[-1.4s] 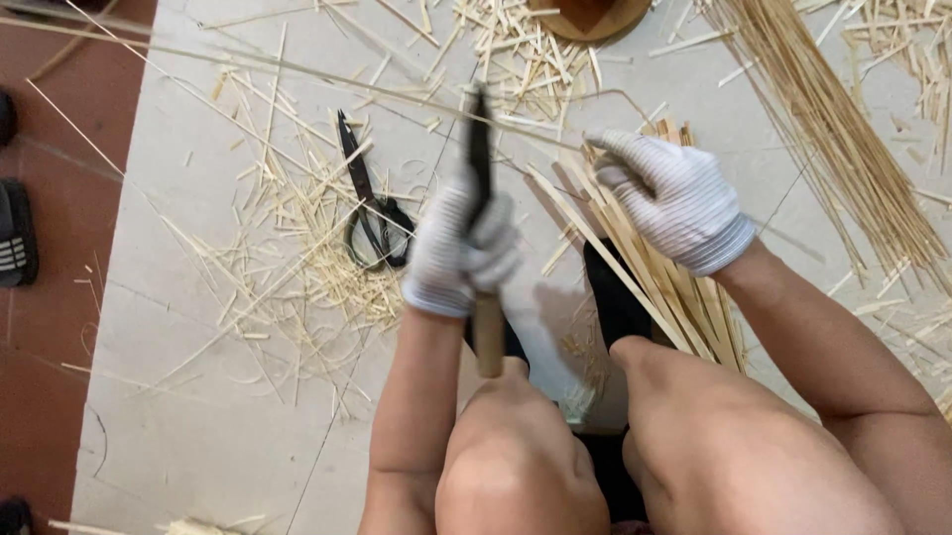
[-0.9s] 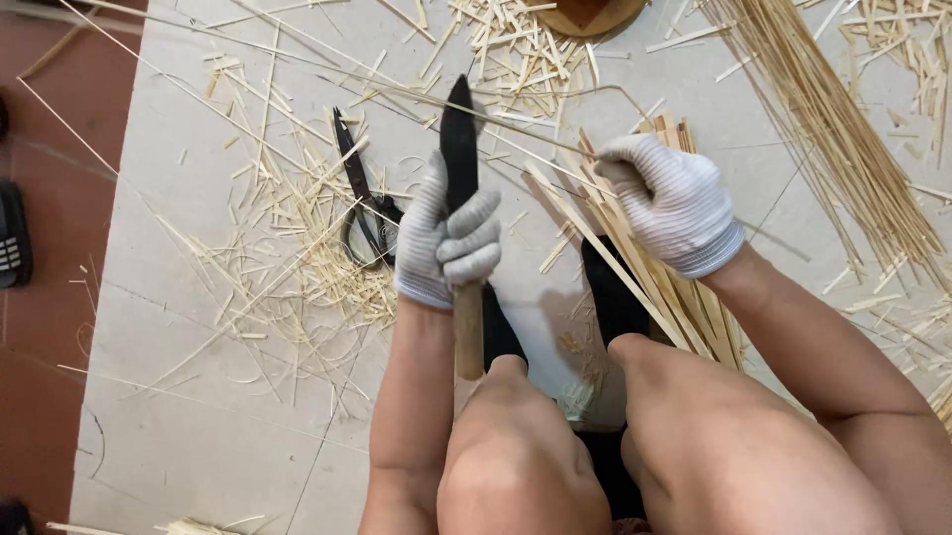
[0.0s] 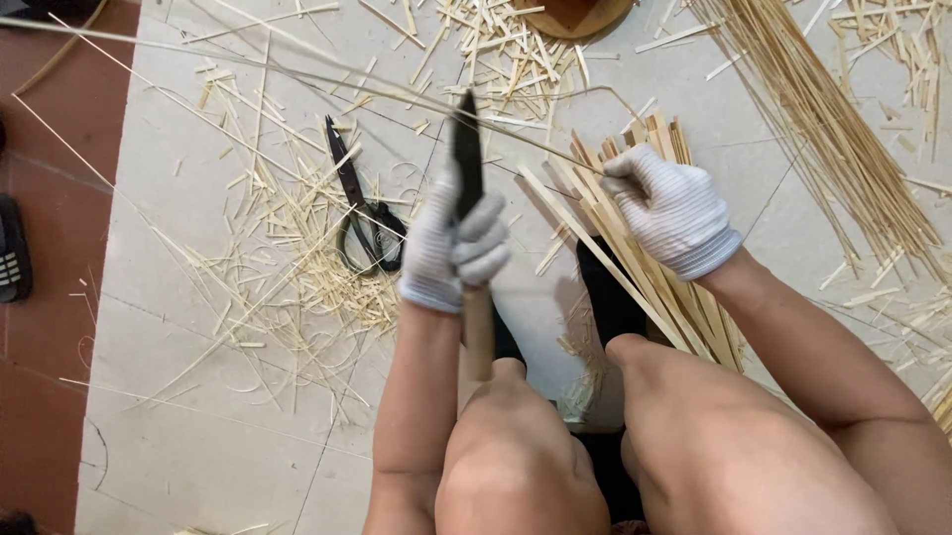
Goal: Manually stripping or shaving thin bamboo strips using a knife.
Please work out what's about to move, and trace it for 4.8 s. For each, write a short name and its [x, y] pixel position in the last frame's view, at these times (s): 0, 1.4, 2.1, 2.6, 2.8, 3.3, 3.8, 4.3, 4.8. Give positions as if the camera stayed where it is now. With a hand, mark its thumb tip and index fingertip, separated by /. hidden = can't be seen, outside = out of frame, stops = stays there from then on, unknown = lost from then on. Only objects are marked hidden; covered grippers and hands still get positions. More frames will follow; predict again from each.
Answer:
knife with wooden handle: [473, 230] [526, 256] [511, 284] [528, 284] [524, 285] [441, 264] [407, 281] [503, 270] [504, 279]
thin bamboo strip: [402, 92] [454, 97] [338, 144] [377, 149] [296, 153] [319, 174] [277, 203] [292, 164] [274, 178]
left hand: [443, 160]/[474, 173] [524, 193]/[543, 206] [522, 242]/[531, 211] [546, 263]/[551, 230] [538, 258]/[543, 228] [439, 221]/[439, 200] [395, 240]/[393, 219] [506, 245]/[506, 216] [513, 252]/[512, 225]
right hand: [604, 181]/[611, 169] [595, 197]/[590, 193] [560, 232]/[559, 221] [563, 245]/[560, 238] [568, 252]/[565, 244] [625, 269]/[618, 263] [778, 175]/[785, 155] [737, 204]/[750, 161] [551, 251]/[533, 233]

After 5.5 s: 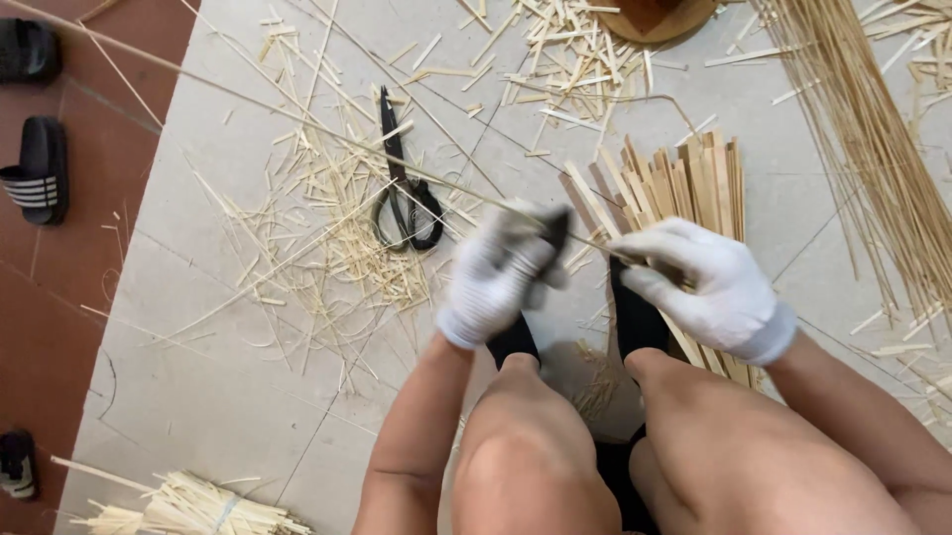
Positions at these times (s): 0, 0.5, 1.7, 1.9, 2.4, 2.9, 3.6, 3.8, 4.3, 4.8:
knife with wooden handle: [533, 267] [554, 286] [412, 249] [377, 248] [556, 273] [496, 265] [483, 258] [422, 248] [331, 312] [432, 260]
thin bamboo strip: [350, 141] [358, 151] [516, 215] [572, 196] [409, 133] [401, 155] [452, 179] [519, 225] hidden hidden
thin bamboo strip: [439, 126] [439, 126] [439, 126] [439, 126] [439, 126] [439, 126] [439, 126] [439, 126] [439, 126] [418, 98]
left hand: [543, 244]/[545, 216] [563, 264]/[565, 243] [386, 187]/[393, 170] [336, 188]/[345, 162] [574, 251]/[576, 230] [503, 222]/[503, 204] [492, 215]/[490, 211] [416, 192]/[416, 183] [276, 251]/[300, 240] [415, 224]/[438, 201]
right hand: [627, 280]/[618, 251] [624, 284]/[614, 267] [733, 287]/[719, 276] [732, 257]/[714, 252] [604, 242]/[594, 233] [636, 269]/[625, 262] [673, 290]/[663, 287] [727, 303]/[713, 300] [858, 174]/[833, 166] [542, 215]/[547, 210]

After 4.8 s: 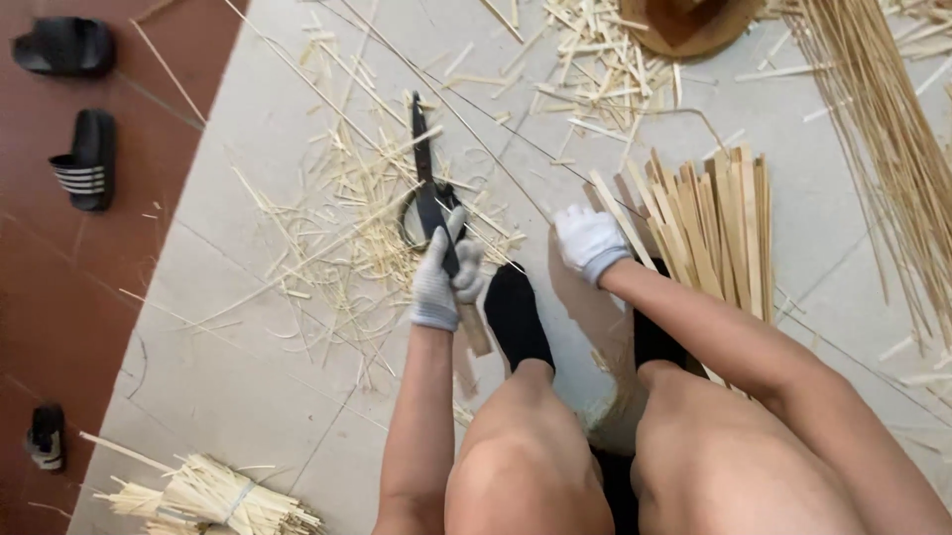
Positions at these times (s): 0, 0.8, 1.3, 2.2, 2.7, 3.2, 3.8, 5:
knife with wooden handle: [451, 267] [500, 229] [590, 260] [555, 526] outside [574, 512] outside [632, 369]
thin bamboo strip: [454, 113] [426, 179] [680, 361] outside hidden outside outside [454, 316]
left hand: [437, 231]/[460, 211] [483, 187]/[526, 194] [568, 220]/[639, 186] outside/[590, 400] outside/[640, 441] [562, 530]/[633, 427] outside/[620, 488] [626, 282]/[665, 295]
right hand: [561, 229]/[565, 224] [826, 268]/[816, 260] outside [696, 475]/[692, 479] [686, 484]/[684, 479] [671, 447]/[663, 431] [684, 408]/[672, 390] [735, 198]/[734, 199]

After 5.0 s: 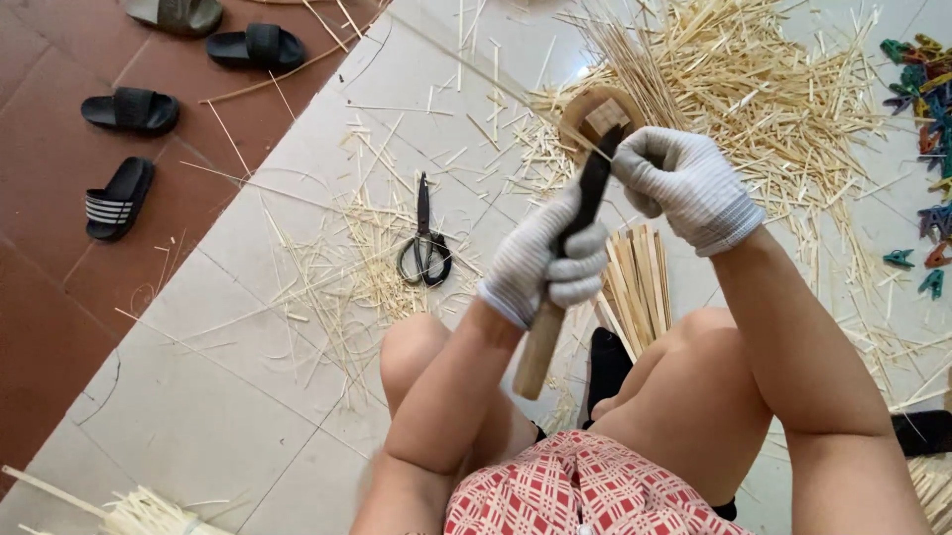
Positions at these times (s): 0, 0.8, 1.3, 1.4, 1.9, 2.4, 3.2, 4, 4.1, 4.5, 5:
knife with wooden handle: [570, 256] [589, 250] [564, 232] [542, 221] [579, 243] [596, 240] [593, 249] [558, 230] [565, 228] [581, 195] [597, 184]
thin bamboo strip: [498, 85] [515, 83] [524, 75] [505, 83] [525, 72] [549, 69] [601, 59] [739, 193] hidden hidden hidden
left hand: [563, 183]/[584, 193] [585, 178]/[603, 193] [559, 164]/[587, 161] [546, 157]/[573, 153] [576, 174]/[598, 176] [604, 177]/[629, 148] [621, 187]/[618, 142] [565, 169]/[578, 149] [571, 170]/[581, 152] [601, 137]/[598, 129] [624, 138]/[616, 127]
right hand: [615, 161]/[616, 173] [633, 161]/[635, 172] [638, 163]/[638, 178] [638, 165]/[641, 180] [634, 158]/[636, 176] [641, 154]/[638, 169] [641, 155]/[635, 151] [843, 342]/[844, 342] [836, 361]/[835, 363] [730, 327]/[738, 314] [653, 319]/[683, 291]

